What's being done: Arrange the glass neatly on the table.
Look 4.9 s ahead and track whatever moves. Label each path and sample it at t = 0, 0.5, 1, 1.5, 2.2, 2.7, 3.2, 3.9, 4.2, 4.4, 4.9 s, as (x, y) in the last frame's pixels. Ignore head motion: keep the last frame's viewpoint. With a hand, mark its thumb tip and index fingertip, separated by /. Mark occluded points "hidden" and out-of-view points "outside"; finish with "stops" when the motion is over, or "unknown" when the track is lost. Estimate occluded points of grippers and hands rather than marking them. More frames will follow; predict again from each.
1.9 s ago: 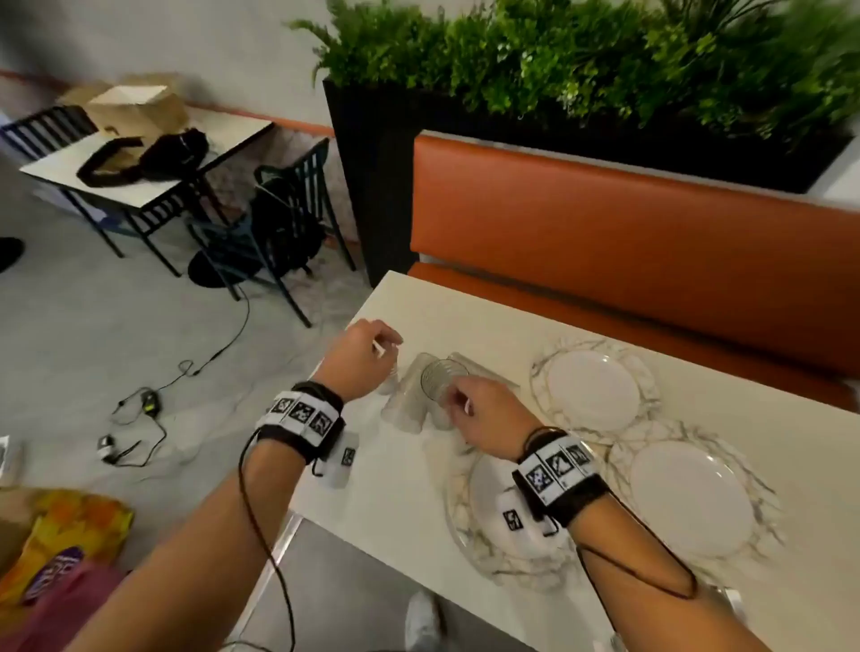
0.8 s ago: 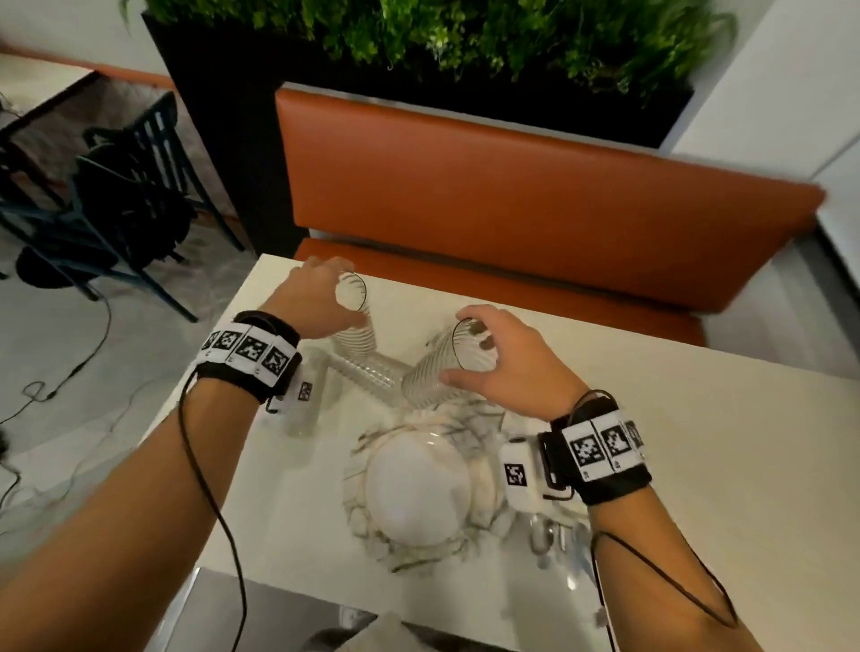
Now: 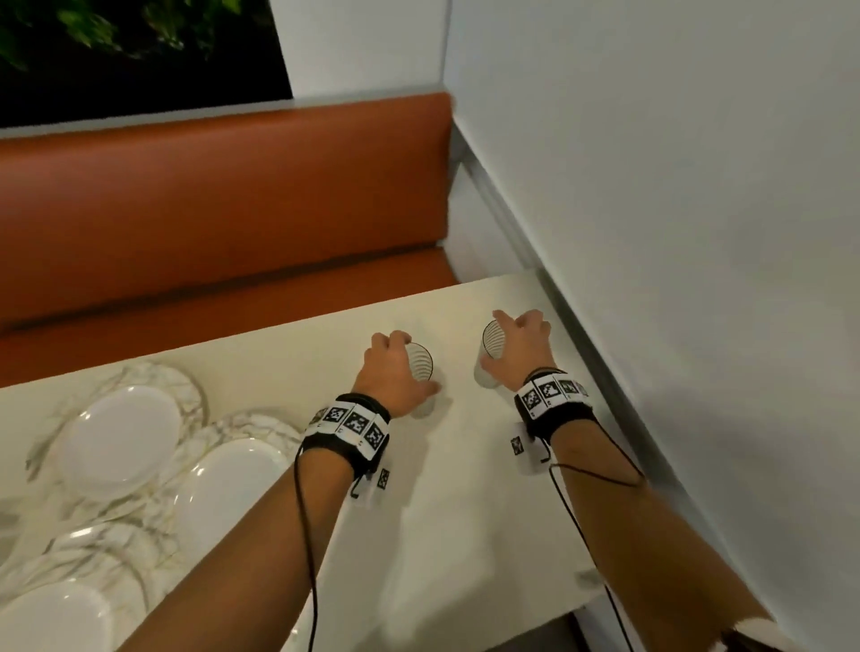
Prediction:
ribbed clear glass: (421, 371) (495, 313) stops
ribbed clear glass: (493, 351) (533, 304) (536, 300) stops
ribbed clear glass: outside outside outside outside outside outside outside (427, 382) (489, 368) (505, 360) (517, 350)
ribbed clear glass: outside outside outside outside outside outside (8, 445) (506, 385) (545, 361) (554, 357) (558, 345)
left hand: (440, 386)/(407, 341) (516, 330)/(485, 282) (524, 326)/(483, 269) (319, 380)/(331, 374) outside outside outside (449, 400)/(412, 345) (511, 393)/(469, 343) (529, 388)/(492, 337) (542, 379)/(497, 335)
right hand: (486, 360)/(499, 316) (524, 310)/(554, 269) (536, 299)/(560, 275) (381, 344)/(368, 340) outside outside outside (486, 409)/(524, 360) (532, 380)/(564, 336) (549, 360)/(598, 335) (555, 349)/(595, 327)

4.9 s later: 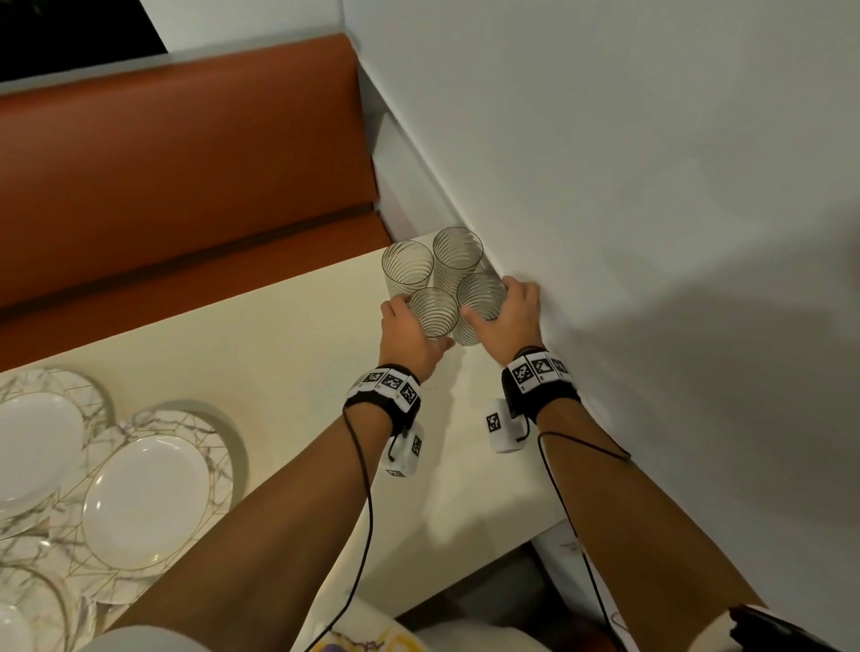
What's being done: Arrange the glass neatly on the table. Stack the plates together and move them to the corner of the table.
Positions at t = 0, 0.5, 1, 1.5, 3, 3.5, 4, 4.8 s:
white marble-rimmed plate: (148, 501) (148, 501) (142, 505) (66, 511) outside outside outside outside
white marble-rimmed plate: (13, 628) (13, 628) (13, 628) outside outside hidden hidden hidden
left hand: (453, 343)/(407, 301) (310, 385)/(308, 368) outside outside outside outside outside outside
right hand: (463, 311)/(506, 282) (368, 322)/(365, 298) (194, 468)/(224, 426) (130, 435)/(135, 421) outside outside (5, 554)/(36, 530) outside

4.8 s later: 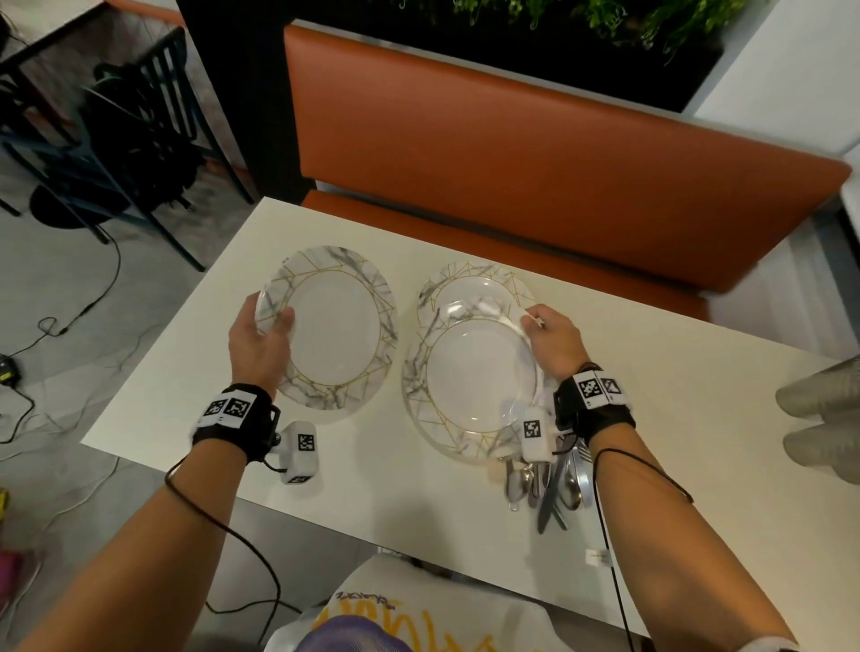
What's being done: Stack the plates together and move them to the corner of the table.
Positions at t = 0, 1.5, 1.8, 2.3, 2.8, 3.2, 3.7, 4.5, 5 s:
white marble-rimmed plate: (478, 374) (411, 348) (375, 335) (353, 314) (412, 345) hidden hidden hidden hidden
white marble-rimmed plate: (474, 298) (474, 298) (478, 315) (506, 308) (471, 356) (503, 392) (661, 466) (758, 534) (816, 543)
left hand: (291, 308)/(291, 296) (375, 344)/(357, 341) (344, 317)/(316, 320) (319, 289)/(296, 298) (378, 305)/(360, 315) (459, 324)/(436, 329) (648, 429)/(596, 414) (726, 504)/(698, 474) (775, 520)/(765, 498)
right hand: (528, 317)/(519, 319) (457, 333)/(474, 330) (521, 324)/(550, 324) (568, 303)/(571, 298) (546, 348)/(545, 340) (586, 391)/(585, 370) (745, 484)/(759, 470) (839, 580)/outside outside

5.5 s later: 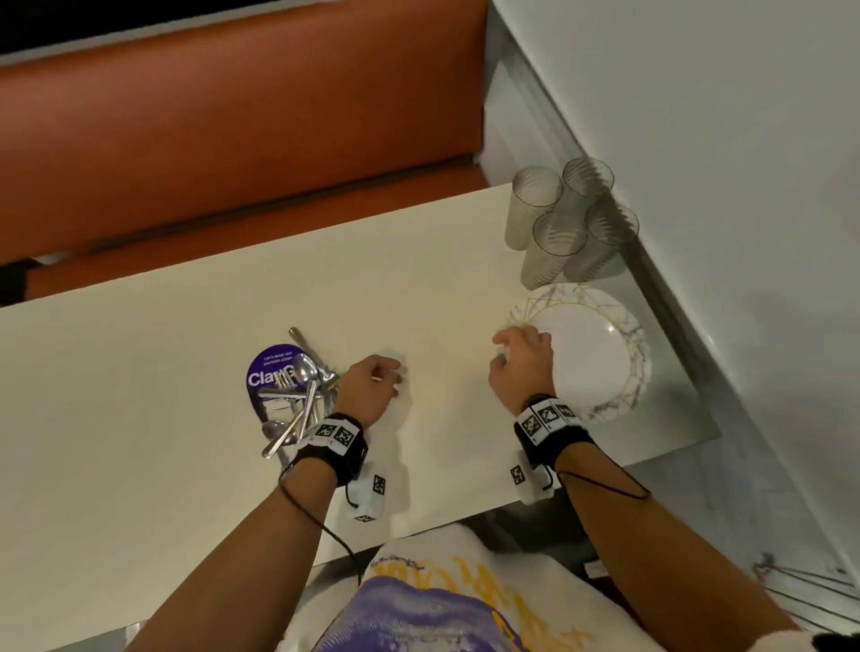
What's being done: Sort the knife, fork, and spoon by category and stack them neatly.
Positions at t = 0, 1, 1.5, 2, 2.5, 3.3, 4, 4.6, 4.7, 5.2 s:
silver table knife: hidden (348, 412) (365, 409) (380, 401) (383, 376) (362, 333) (198, 359) (162, 377) (162, 376) (169, 376)
silver table knife: hidden hidden hidden (249, 410) (249, 410) (249, 410) (249, 410) (236, 411) (234, 411) (229, 399)
left hand: (388, 373)/(398, 368) (326, 419)/(328, 411) (328, 428)/(337, 417) (329, 415)/(350, 385) (334, 412)/(346, 380) (347, 366)/(355, 361) (198, 386)/(219, 385) (159, 413)/(179, 406) (158, 414)/(180, 407) (165, 413)/(184, 406)
right hand: (503, 365)/(496, 347) (359, 419)/(362, 420) (376, 422)/(386, 417) (396, 413)/(397, 406) (421, 371)/(416, 365) (357, 344)/(354, 341) (276, 386)/(269, 385) (253, 424)/(268, 416) (251, 427)/(265, 417) (239, 408)/(258, 411)

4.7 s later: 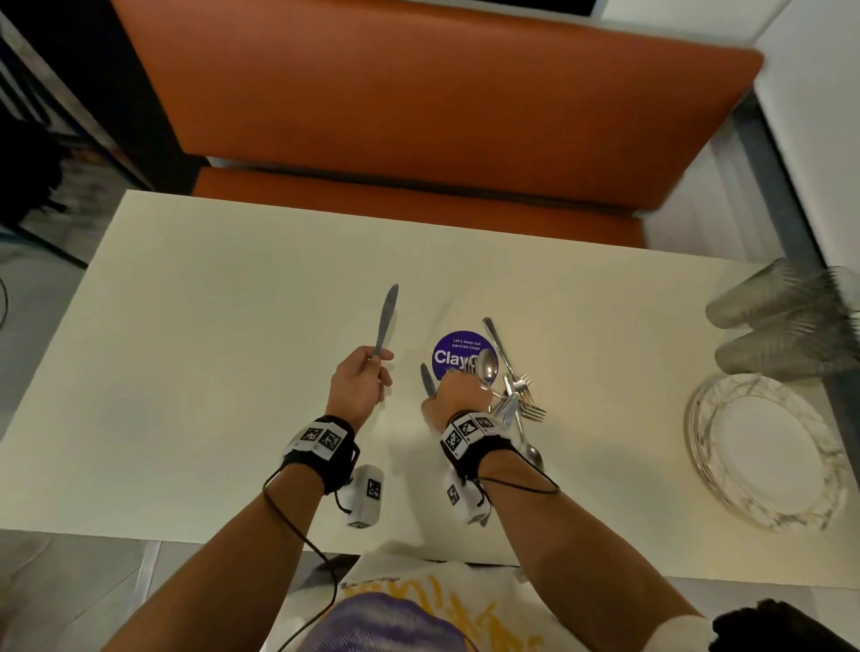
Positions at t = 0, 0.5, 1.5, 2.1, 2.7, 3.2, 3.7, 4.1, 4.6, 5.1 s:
silver table knife: (384, 327) (389, 329) (430, 329) (441, 340) (455, 348) (480, 375) (482, 367) (493, 345) (405, 291) (446, 297)
silver table knife: (429, 383) (429, 371) (451, 331) (443, 342) hidden hidden hidden hidden hidden hidden
silver table knife: (494, 489) (494, 489) (494, 489) (494, 489) (494, 489) (500, 472) (522, 429) (531, 399) (478, 347) (488, 341)
left hand: (369, 361)/(390, 361) (374, 362)/(392, 362) (417, 354)/(436, 365) (422, 360)/(445, 374) (432, 376)/(438, 387) (461, 400)/(462, 415) (466, 402)/(468, 406) (513, 379)/(497, 392) (436, 318)/(430, 336) (429, 327)/(442, 340)
right hand: (436, 405)/(447, 399) (431, 382)/(443, 390) (453, 320)/(443, 326) (465, 311)/(462, 291) (509, 344)/(501, 341) (491, 444)/(512, 450) (517, 444)/(520, 453) (530, 389)/(527, 398) (512, 364)/(506, 356) (491, 293)/(487, 295)

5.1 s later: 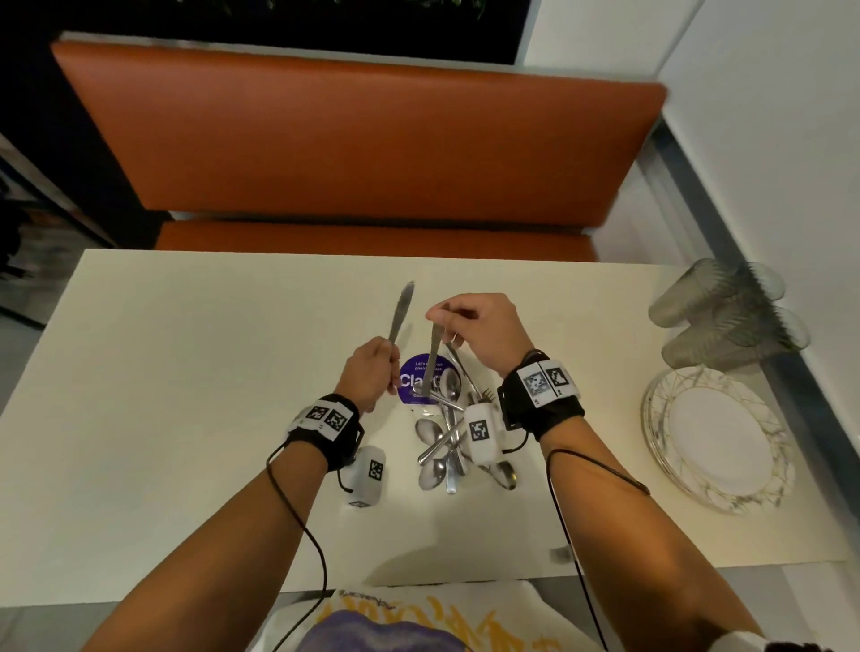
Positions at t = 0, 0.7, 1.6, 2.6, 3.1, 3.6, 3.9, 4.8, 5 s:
silver table knife: (399, 320) (435, 346) (426, 349) (414, 345) (406, 355) (402, 358) (394, 361) stops
silver table knife: (450, 460) (450, 460) (450, 460) (450, 460) (450, 460) (450, 460) (449, 393) (453, 377) (449, 377)
silver fork: (445, 401) (445, 401) (445, 401) (445, 401) (464, 392) (519, 415) stops
left hand: (386, 350)/(400, 361) (433, 348)/(443, 369) (397, 388)/(411, 395) (396, 373)/(400, 383) (387, 381)/(391, 392) (385, 387)/(388, 398) (376, 388)/(381, 400) stops
right hand: (435, 311)/(433, 313) (445, 299)/(464, 283) (445, 304)/(445, 304) (453, 353)/(455, 361) (480, 407)/(483, 407) (443, 412)/(460, 392) (445, 413)/(458, 413) (457, 402)/(469, 403) (452, 404)/(460, 397)

